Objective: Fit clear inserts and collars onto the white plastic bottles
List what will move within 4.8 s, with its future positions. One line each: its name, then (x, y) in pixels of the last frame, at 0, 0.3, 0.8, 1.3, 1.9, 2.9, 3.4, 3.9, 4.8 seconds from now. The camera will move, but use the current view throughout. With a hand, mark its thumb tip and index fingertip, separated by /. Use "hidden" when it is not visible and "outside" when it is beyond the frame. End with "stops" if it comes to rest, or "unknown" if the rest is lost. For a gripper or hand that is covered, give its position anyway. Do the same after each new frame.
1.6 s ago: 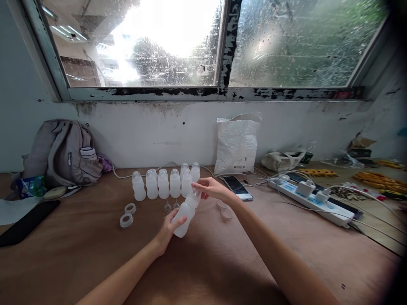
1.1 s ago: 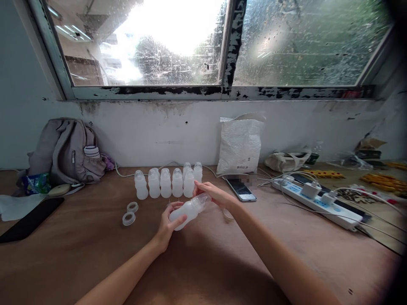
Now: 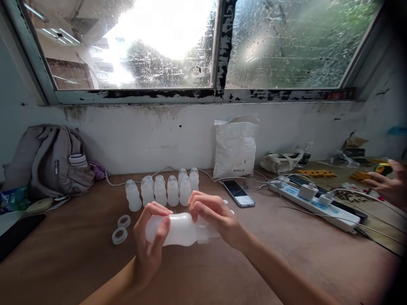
white plastic bottle with clear cap: (180, 230) (193, 227) (177, 216) (167, 160) (171, 176) stops
white collar ring: (124, 221) (124, 221) (124, 221) (124, 221) (123, 221) (162, 210) (164, 216) (166, 218) (173, 218)
clear nipple insert: (164, 219) (164, 219) (164, 219) (164, 219) (164, 219) (164, 219) (170, 216) (177, 213) (174, 217)
left hand: (167, 217)/(169, 219) (189, 228)/(189, 226) (178, 229)/(175, 213) (126, 206)/(123, 206) (128, 221)/(127, 214) (161, 217)/(165, 206) (168, 220)/(168, 211) (165, 211)/(166, 213) (173, 216)/(175, 213)
right hand: (196, 202)/(197, 225) (196, 187)/(199, 205) (192, 196)/(189, 191) (168, 152)/(171, 146) (167, 174)/(169, 170) (173, 208)/(171, 203) (178, 215)/(177, 211) (175, 216)/(175, 201) (176, 216)/(172, 211)

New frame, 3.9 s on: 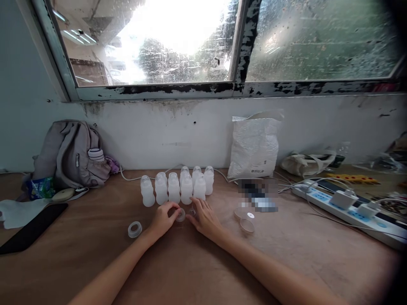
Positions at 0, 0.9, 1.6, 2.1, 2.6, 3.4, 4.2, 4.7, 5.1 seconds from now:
white collar ring: (180, 215) (188, 217) (188, 217) stops
clear nipple insert: (191, 212) (189, 215) (188, 217) stops
left hand: (180, 209)/(180, 210) (189, 214)/(190, 211) (186, 221)/(191, 210) (186, 220)/(191, 214) (187, 219)/(191, 215) (186, 216)/(190, 216) stops
right hand: (189, 214)/(190, 199) (192, 215)/(187, 209) (194, 222)/(189, 213) (194, 221)/(190, 216) (192, 219)/(189, 216) (190, 216)/(188, 216) stops

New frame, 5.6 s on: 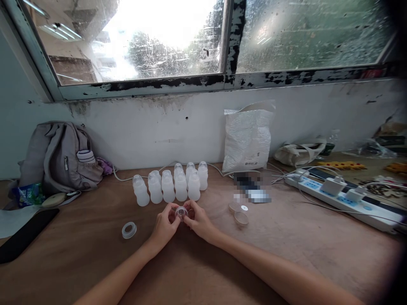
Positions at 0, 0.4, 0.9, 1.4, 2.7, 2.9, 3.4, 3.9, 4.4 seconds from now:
white collar ring: (181, 213) (181, 213) (179, 215) (179, 216) (175, 213) (176, 214) (159, 209) stops
clear nipple insert: (181, 213) (181, 214) (179, 215) (179, 216) (176, 211) (177, 213) (159, 204) (155, 205) (156, 205)
left hand: (180, 216)/(181, 211) (180, 216)/(181, 212) (179, 211)/(179, 213) (180, 212)/(178, 213) (181, 214)/(182, 205) (182, 214)/(183, 208) (155, 200)/(163, 201) (153, 198)/(159, 204) (155, 198)/(161, 204)
right hand: (184, 216)/(184, 212) (185, 216)/(184, 212) (183, 212)/(181, 213) (184, 210)/(180, 213) (189, 215)/(182, 216) (190, 213)/(182, 211) (164, 162)/(162, 160) (169, 174)/(166, 173) (166, 166)/(165, 166)

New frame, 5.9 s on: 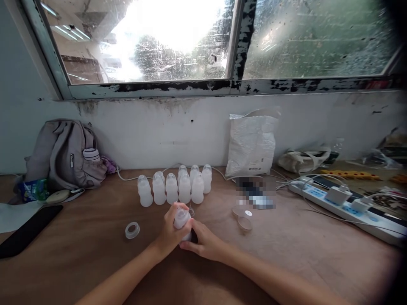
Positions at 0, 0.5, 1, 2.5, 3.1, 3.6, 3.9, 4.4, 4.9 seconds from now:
white plastic bottle: (185, 230) (184, 229) (185, 229) (193, 247) (199, 249) (214, 274) (210, 274) (208, 253) (193, 230)
white collar ring: (182, 218) (182, 217) (187, 214) (195, 218) (210, 219) (220, 234) (217, 235) (212, 237) (197, 221)
clear nipple insert: (181, 215) (182, 214) (187, 210) (197, 210) (207, 213) (222, 217) (218, 223) hidden hidden
left hand: (189, 220)/(188, 212) (189, 221)/(180, 208) (181, 216)/(180, 203) (204, 243)/(204, 231) (207, 245)/(214, 246) (228, 269)/(231, 258) (219, 266)/(225, 260) (218, 249)/(215, 236) (203, 228)/(193, 214)
right hand: (183, 246)/(179, 227) (183, 246)/(179, 222) (185, 243)/(181, 216) (189, 215)/(191, 217) (201, 203)/(189, 206) (202, 224)/(197, 223) (202, 230)/(196, 223) (203, 227)/(200, 220) (192, 211)/(191, 207)

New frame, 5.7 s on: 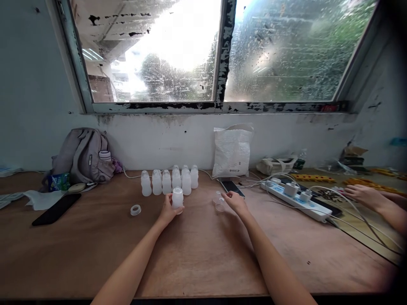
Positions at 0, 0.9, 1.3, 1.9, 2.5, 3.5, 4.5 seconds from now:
white plastic bottle: (177, 204) (181, 204) (182, 206) (185, 210) (184, 212) (180, 215) (178, 215)
white collar ring: (177, 193) (193, 197) (195, 202) (199, 209) (197, 213) (191, 212) (189, 211)
clear nipple insert: (177, 190) (198, 195) (200, 201) (204, 209) (202, 214) hidden hidden
clear plastic cap: (218, 198) (211, 191) (202, 201) (204, 209) (203, 214) (197, 216) (195, 213)
left hand: (184, 207)/(175, 196) (182, 201)/(182, 199) (180, 201)/(181, 202) (183, 204)/(183, 206) (183, 204)/(183, 208) (178, 201)/(175, 208) (175, 201)/(173, 208)
right hand: (222, 193)/(224, 199) (216, 187)/(215, 188) (202, 197)/(202, 199) (202, 202)/(204, 206) (201, 207)/(194, 208) (194, 205)/(192, 207) (190, 200)/(188, 200)

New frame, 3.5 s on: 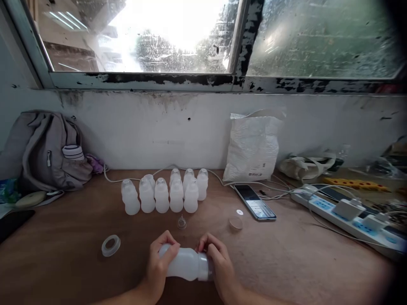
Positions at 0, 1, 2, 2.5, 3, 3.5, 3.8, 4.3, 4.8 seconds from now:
white plastic bottle: (181, 263) (177, 266) (160, 157) (161, 175) stops
white collar ring: (203, 267) (199, 269) (166, 143) hidden hidden hidden hidden hidden hidden
white collar ring: (111, 246) (111, 246) (112, 240) (113, 238) (115, 241) (133, 250) (161, 236) (180, 232) (177, 225)
clear plastic cap: (211, 268) (208, 267) (171, 139) hidden hidden hidden hidden hidden hidden
left hand: (178, 243)/(172, 256) (173, 249)/(169, 259) (118, 231)/(121, 226) (119, 240)/(118, 233) (118, 243)/(119, 238) (139, 258)/(141, 244) (169, 246)/(167, 228) (190, 244)/(191, 222) (175, 218)/(177, 222)
right hand: (205, 247)/(202, 253) (199, 242)/(196, 241) (164, 142)/(168, 137) (155, 174)/(158, 167) (155, 177)/(157, 170) (180, 230)/(180, 221) (181, 234)/(180, 226) (197, 226)/(187, 219) (186, 230)/(179, 224)

